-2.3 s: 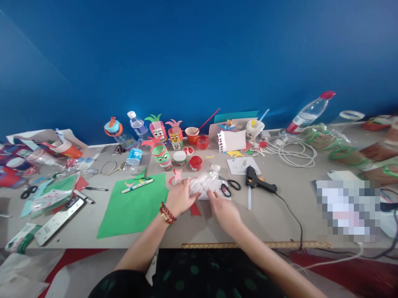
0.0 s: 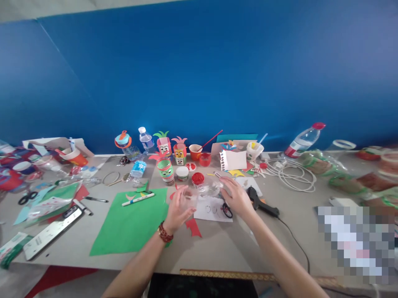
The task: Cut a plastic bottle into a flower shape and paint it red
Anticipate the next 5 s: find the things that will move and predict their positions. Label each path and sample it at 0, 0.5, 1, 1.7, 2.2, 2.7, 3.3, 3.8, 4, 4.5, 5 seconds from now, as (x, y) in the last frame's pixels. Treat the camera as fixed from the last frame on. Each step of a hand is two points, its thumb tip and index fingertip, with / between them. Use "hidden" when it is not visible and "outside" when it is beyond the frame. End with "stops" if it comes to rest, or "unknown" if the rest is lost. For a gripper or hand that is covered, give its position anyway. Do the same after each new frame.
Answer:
clear plastic bottle, longer section: (211, 190) (211, 193) (217, 198) (218, 201) (222, 202) (225, 197) (221, 200) (220, 197) (218, 200) (218, 201) (215, 201)
clear plastic bottle, shorter section: (190, 196) (188, 201) (189, 201) (188, 200) (184, 198) (181, 193) stops
left hand: (194, 207)/(187, 187) (195, 208)/(188, 190) (196, 208)/(188, 189) (197, 209)/(188, 189) (193, 203)/(184, 188) (191, 198)/(179, 183) (188, 197)/(176, 181) (194, 204)/(197, 194) (196, 203)/(199, 191) (202, 216)/(203, 198) (216, 214)/(211, 198)
right hand: (224, 187)/(218, 179) (213, 197)/(206, 182) (216, 203)/(215, 186) (219, 206)/(220, 186) (221, 208)/(224, 188) (220, 207)/(225, 187) (217, 208)/(222, 187) (226, 204)/(219, 191) (224, 203)/(217, 192) (227, 202)/(216, 190) (221, 206)/(214, 192)

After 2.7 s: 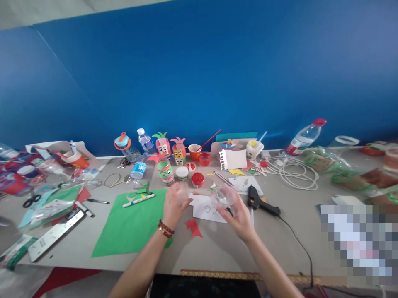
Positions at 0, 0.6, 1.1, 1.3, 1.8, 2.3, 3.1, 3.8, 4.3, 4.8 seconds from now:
clear plastic bottle, longer section: (224, 197) (220, 200) (218, 196) (217, 199) (216, 200) (214, 201) (208, 201) (207, 204) (206, 205) (207, 209)
yellow paper scrap: (236, 172) (236, 172) (236, 172) (236, 172) (236, 172) (236, 172) (237, 170) (223, 198) (217, 204) (219, 206)
left hand: (190, 198)/(179, 183) (188, 197)/(175, 181) (192, 204)/(195, 194) (194, 204)/(197, 191) (200, 216)/(200, 199) (214, 214)/(210, 198) (212, 216)/(203, 196) (210, 219)/(203, 195) (208, 221)/(202, 195) (210, 226)/(204, 197)
right hand: (219, 206)/(224, 186) (216, 208)/(221, 187) (225, 203)/(217, 190) (223, 202)/(216, 192) (225, 201)/(215, 190) (219, 206)/(213, 192) (232, 174)/(234, 169) (227, 195)/(222, 195) (221, 198)/(223, 213) (221, 202)/(230, 216)

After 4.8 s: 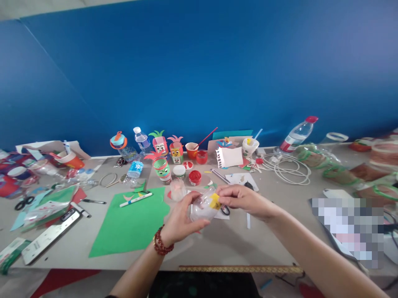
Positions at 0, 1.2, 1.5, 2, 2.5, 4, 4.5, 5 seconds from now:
yellow paper scrap: (215, 201) (219, 200) (218, 201) (220, 206) (218, 209) (216, 200) stops
left hand: (207, 222)/(201, 194) (207, 220)/(202, 195) (208, 222)/(203, 196) (207, 224)/(202, 197) (207, 224)/(202, 197) (206, 221)/(205, 203) (205, 221)/(204, 201) (206, 220)/(203, 199)
right hand: (218, 198)/(226, 211) (219, 194)/(222, 205) (219, 197)/(224, 202) (219, 201)/(217, 199) (222, 202)/(219, 203) (218, 204)/(226, 197) (219, 203)/(224, 194) (221, 201)/(225, 191)

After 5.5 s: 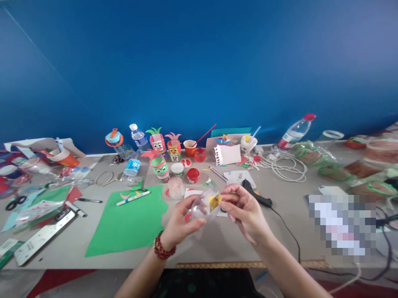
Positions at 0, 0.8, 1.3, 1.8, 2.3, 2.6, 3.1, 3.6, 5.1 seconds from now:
yellow paper scrap: (215, 201) (215, 203) (216, 208) (215, 204) (212, 212) (214, 212) (211, 213) (215, 213) (218, 196)
left hand: (205, 220)/(204, 199) (205, 222)/(203, 199) (203, 223)/(202, 199) (206, 222)/(200, 195) (207, 223)/(203, 196) (208, 225)/(204, 199) (209, 226)/(205, 199) (209, 228)/(205, 200) (202, 221)/(196, 196)
right hand: (219, 200)/(224, 193) (220, 201)/(228, 196) (220, 202)/(227, 196) (225, 206)/(222, 195) (234, 211)/(222, 199) (242, 212)/(230, 199) (237, 218)/(225, 200) (236, 217)/(226, 201) (223, 188)/(227, 184)

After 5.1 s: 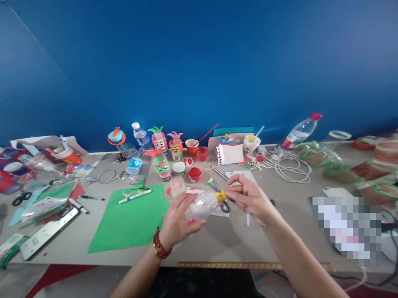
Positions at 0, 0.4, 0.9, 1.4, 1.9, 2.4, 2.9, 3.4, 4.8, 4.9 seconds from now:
silver craft knife: (220, 174) (220, 174) (220, 174) (220, 174) (220, 174) (220, 174) (220, 174) (220, 173) (213, 205) (213, 205)
clear plastic bottle, longer section: (203, 205) (169, 184) (159, 179) (195, 193) (203, 211) (193, 200) (195, 198) (199, 202) stops
yellow paper scrap: (221, 196) (196, 214) hidden hidden hidden hidden hidden hidden hidden hidden
left hand: (204, 221)/(198, 196) (169, 196)/(164, 181) (158, 196)/(155, 177) (196, 202)/(196, 190) (198, 222)/(197, 196) (192, 210)/(187, 195) (195, 201)/(195, 197) (197, 210)/(196, 193) (201, 211)/(197, 190) (202, 211)/(198, 190)
right hand: (225, 189)/(230, 185) (200, 209)/(202, 209) (167, 233)/(164, 238) (204, 213)/(207, 196) (219, 209)/(214, 207) (228, 191)/(229, 191) (227, 200)/(232, 198) (226, 176)/(227, 176) (218, 216)/(210, 202) (217, 217)/(209, 202)

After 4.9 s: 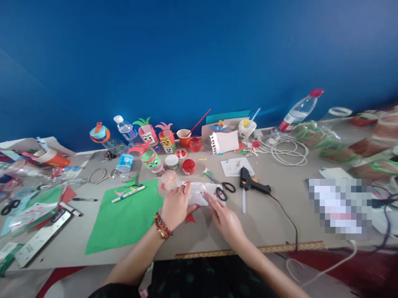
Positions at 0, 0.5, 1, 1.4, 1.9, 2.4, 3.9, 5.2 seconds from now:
left hand: (197, 204)/(191, 183) (198, 201)/(190, 183) (198, 200)/(190, 183) (197, 200)/(188, 184) (195, 200)/(186, 183) (195, 200)/(189, 183) (194, 198)/(193, 180) (193, 195)/(188, 180)

